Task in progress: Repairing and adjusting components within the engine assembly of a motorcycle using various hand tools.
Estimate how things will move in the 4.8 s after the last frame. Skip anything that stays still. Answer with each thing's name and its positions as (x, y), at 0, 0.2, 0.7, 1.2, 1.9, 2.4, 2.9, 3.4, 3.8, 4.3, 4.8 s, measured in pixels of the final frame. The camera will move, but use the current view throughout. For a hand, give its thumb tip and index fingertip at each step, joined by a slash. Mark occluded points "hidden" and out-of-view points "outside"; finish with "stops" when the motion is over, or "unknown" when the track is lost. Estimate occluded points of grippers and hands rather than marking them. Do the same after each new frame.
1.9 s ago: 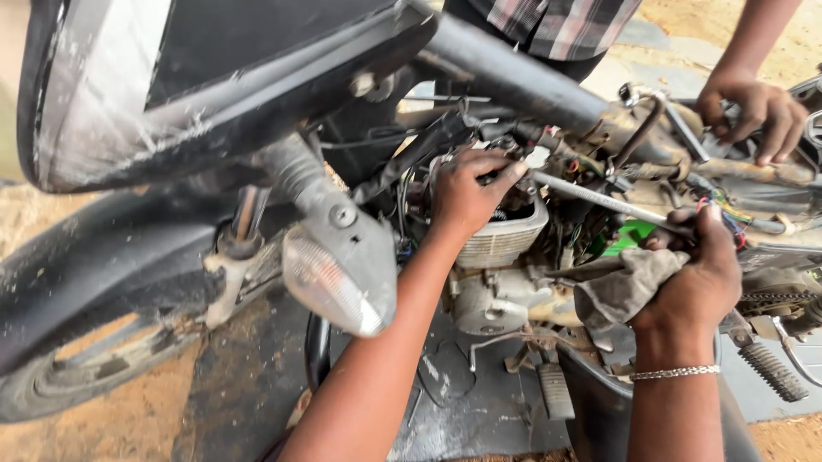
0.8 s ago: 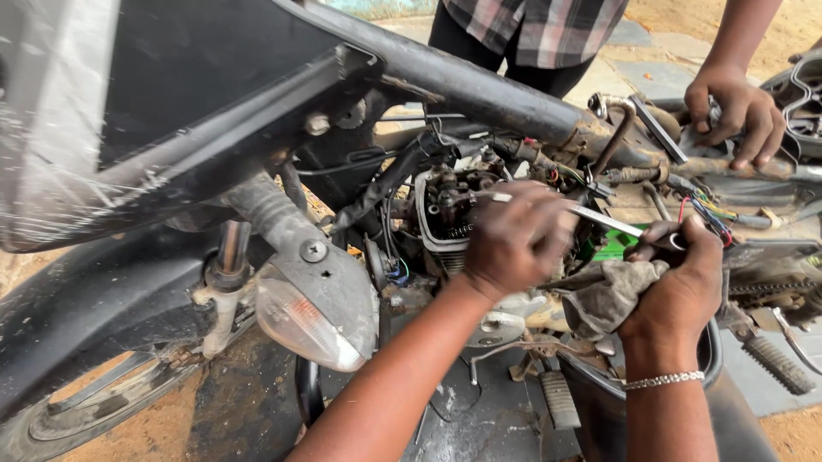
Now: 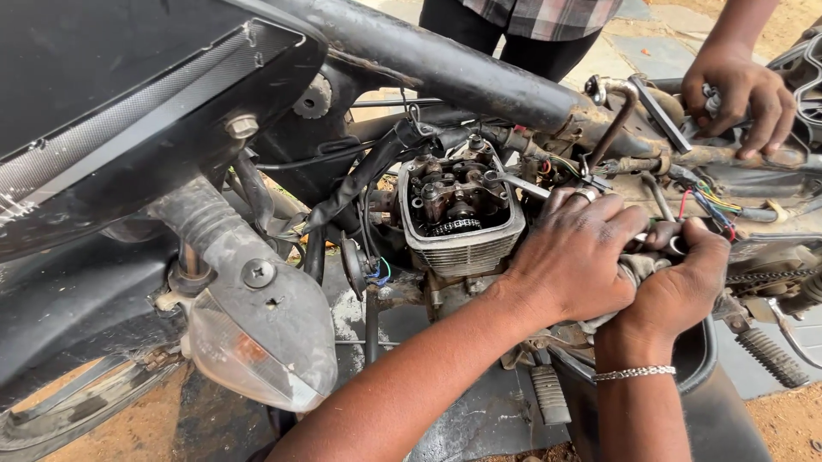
steel ring spanner: (584, 209) (584, 211) (583, 212) (573, 221) (560, 212) (519, 191) (479, 182) (489, 173) (471, 185) (468, 196) (466, 209)
dirty grey rag: (635, 271) (636, 271) (640, 271) (627, 283) (588, 302) (528, 284) (493, 267) (510, 265) (494, 272) (497, 302) (479, 331)
left hand: (618, 262)/(639, 220) (620, 267)/(634, 236) (624, 268)/(632, 238) (609, 270)/(621, 240) (509, 205)/(530, 188) (405, 141)/(400, 154) (409, 148)/(402, 152) (410, 145)/(405, 151) (411, 142)/(408, 148) (547, 213)/(537, 203) (552, 250)/(514, 256)
right hand: (703, 229)/(681, 231) (702, 231)/(685, 235) (703, 232)/(682, 239) (684, 250)/(656, 253) (676, 227)/(629, 238) (587, 199)/(564, 221) (542, 182)/(522, 195) (574, 187)/(553, 172) (549, 201)/(522, 203) (546, 214)/(524, 224) (541, 247)/(518, 245)

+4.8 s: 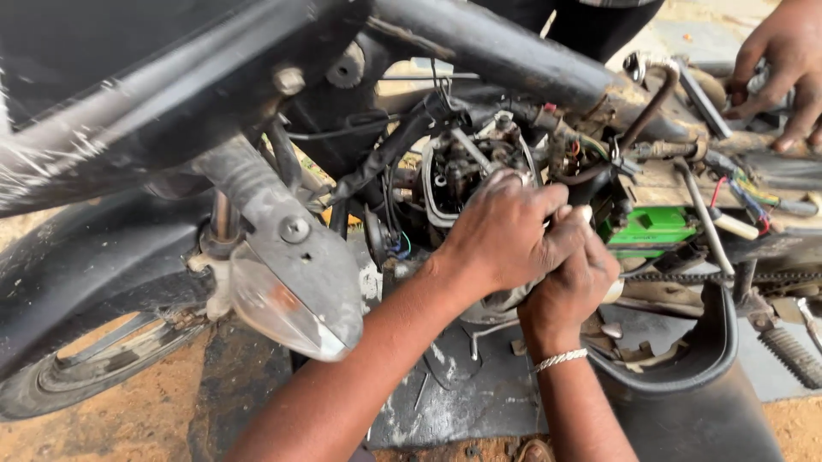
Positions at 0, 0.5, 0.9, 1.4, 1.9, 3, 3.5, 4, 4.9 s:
steel ring spanner: (500, 181) (455, 197) (427, 194) (462, 185) (541, 191) (547, 183) (546, 187) (545, 200) (593, 172)
dirty grey rag: (507, 300) (473, 310) (446, 318) (461, 297) (568, 269) (604, 249) (601, 253) (590, 275) (591, 266)
left hand: (586, 220)/(546, 227) (517, 257)/(483, 250) (471, 252)/(461, 240) (419, 192)/(417, 156) (460, 206)/(451, 151) (596, 202)/(618, 174) (592, 214)/(602, 196) (584, 230)/(595, 223) (503, 227)/(506, 184)
right hand: (573, 220)/(550, 218) (511, 241)/(491, 248) (452, 261)/(463, 247) (470, 223)/(457, 209) (637, 197)/(615, 196) (673, 195)/(652, 204) (663, 205)/(646, 216) (645, 248)/(624, 242) (644, 185)/(629, 201)

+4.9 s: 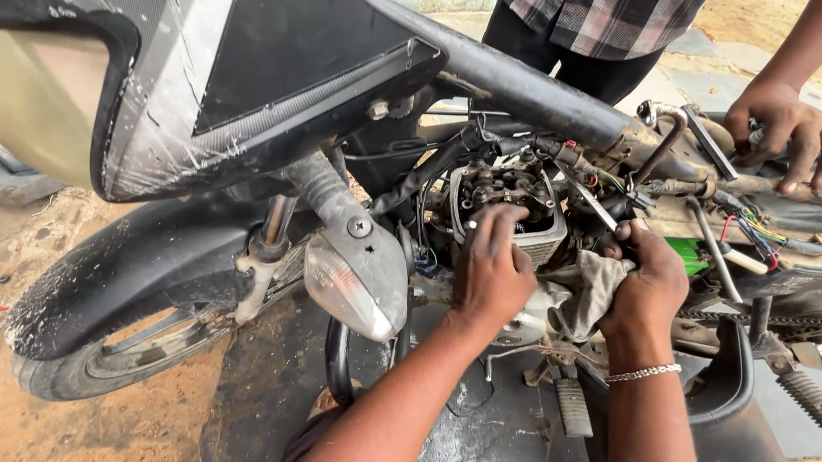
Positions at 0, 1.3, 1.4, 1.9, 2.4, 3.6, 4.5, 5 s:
steel ring spanner: (596, 207) (598, 196) (600, 197) (601, 200) (599, 203) (591, 196) (577, 190) (574, 193)
dirty grey rag: (591, 290) (582, 273) (581, 272) (580, 268) (583, 270) (585, 273) (568, 307) hidden
left hand: (513, 249)/(518, 211) (533, 263)/(548, 233) (527, 262)/(543, 234) (520, 260)/(535, 230) (550, 198)/(520, 148) (526, 217)/(522, 151) (666, 243)/(648, 226) (662, 249)/(648, 229)
right hand: (641, 222)/(626, 235) (628, 216)/(637, 212) (628, 217)/(638, 214) (639, 212)/(636, 211) (646, 220)/(632, 217) (676, 227)/(631, 224) (654, 231)/(632, 231) (642, 241)/(630, 243)

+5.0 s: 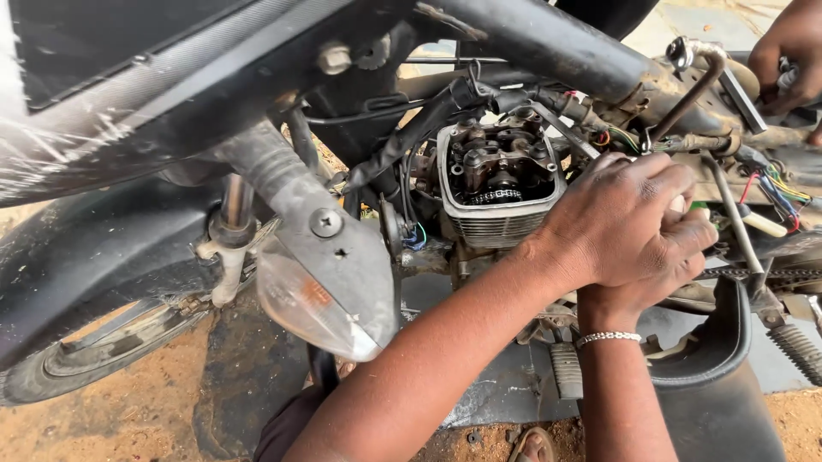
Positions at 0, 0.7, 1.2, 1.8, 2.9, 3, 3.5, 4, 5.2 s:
steel ring spanner: (592, 154) (552, 166) (659, 183) (659, 195) (621, 197) (623, 185) (621, 191) (584, 174) (564, 180)
dirty grey rag: hidden hidden (646, 271) (660, 275) hidden hidden (618, 277) (594, 265) hidden
left hand: (704, 225)/(684, 198) (590, 226)/(577, 200) (548, 287)/(549, 271) (607, 293)/(603, 278) (764, 279)/(717, 246) (752, 284)/(714, 239) (471, 200)/(446, 137) (476, 208)/(469, 135) (718, 239)/(685, 188)
right hand: (673, 211)/(656, 212) (612, 207)/(589, 194) (775, 213)/(740, 219) (780, 212)/(742, 237) (774, 255)/(700, 242) (744, 247)/(697, 227) (748, 227)/(718, 239) (725, 183)/(682, 188) (718, 191)/(671, 174)

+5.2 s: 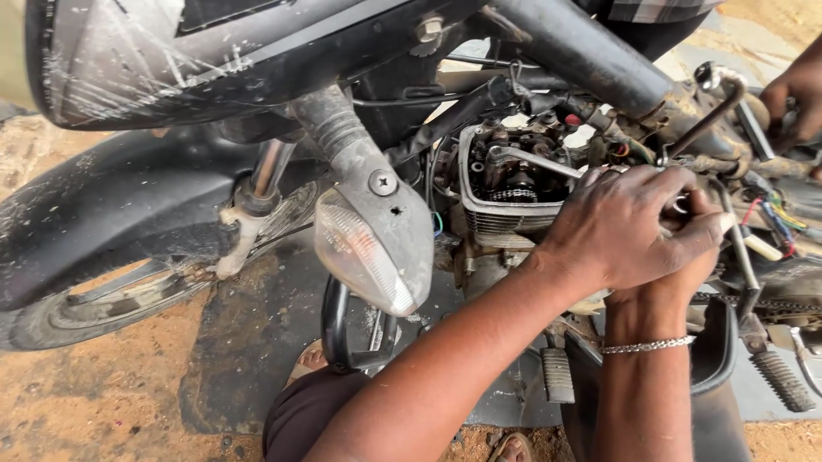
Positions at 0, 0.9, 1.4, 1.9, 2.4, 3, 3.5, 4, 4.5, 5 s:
steel ring spanner: (583, 176) (583, 180) (581, 181) (596, 191) (667, 180) (664, 191) (650, 210) (650, 202) (648, 180) (615, 166)
dirty grey rag: hidden hidden hidden (578, 271) (658, 261) (653, 274) (643, 269) (634, 264) (625, 260) (596, 236)
left hand: (718, 229)/(691, 189) (707, 246)/(671, 210) (692, 270)/(662, 242) (507, 183)/(506, 151) (571, 209)/(588, 124) (568, 203)/(579, 125) (802, 306)/(798, 254) (752, 307)/(747, 277) (593, 228)/(583, 212) (576, 258)/(570, 249)
right hand: (719, 196)/(679, 178) (718, 221)/(666, 194) (695, 229)/(658, 212) (688, 211)/(660, 219) (777, 214)/(752, 214) (809, 221)/(743, 230) (765, 254)/(732, 233) (696, 261)/(670, 279) (758, 222)/(718, 232) (702, 198)/(668, 205)

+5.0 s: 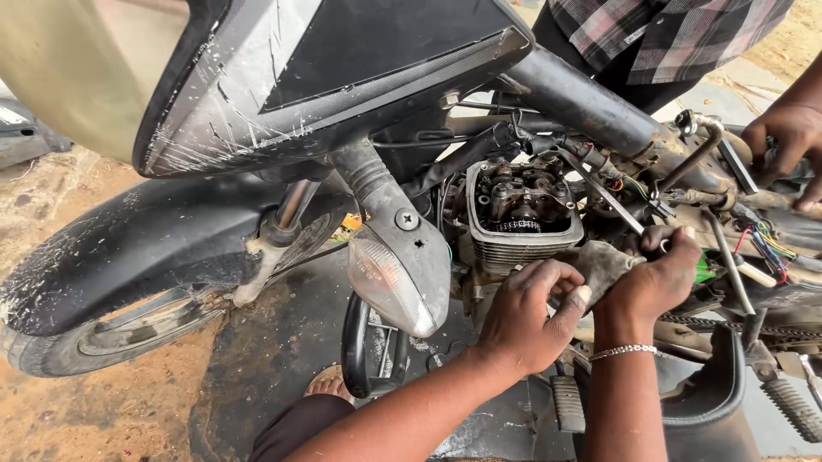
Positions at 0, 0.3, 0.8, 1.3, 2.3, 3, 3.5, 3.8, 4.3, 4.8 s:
steel ring spanner: (614, 204) (604, 198) (598, 205) (589, 205) (563, 209) (573, 209) (566, 208) (561, 207) (566, 213) (562, 214)
dirty grey rag: (600, 269) (602, 273) (594, 278) (583, 270) (539, 277) (565, 294) (573, 295) (570, 286) (577, 270) (568, 274)
left hand: (582, 292)/(576, 283) (588, 284)/(579, 278) (592, 232)/(601, 227) (605, 215)/(622, 235) (563, 234)/(583, 236) (555, 255)/(574, 252) (565, 252)/(580, 258) (570, 231)/(590, 235) (595, 221)/(599, 239) (578, 221)/(591, 240)
right hand: (698, 235)/(666, 241) (686, 223)/(650, 234) (670, 226)/(629, 244) (649, 231)/(606, 241) (602, 243)/(567, 261) (635, 226)/(615, 245) (630, 218)/(615, 236) (626, 221)/(600, 242) (634, 230)/(598, 242) (621, 237)/(587, 255)

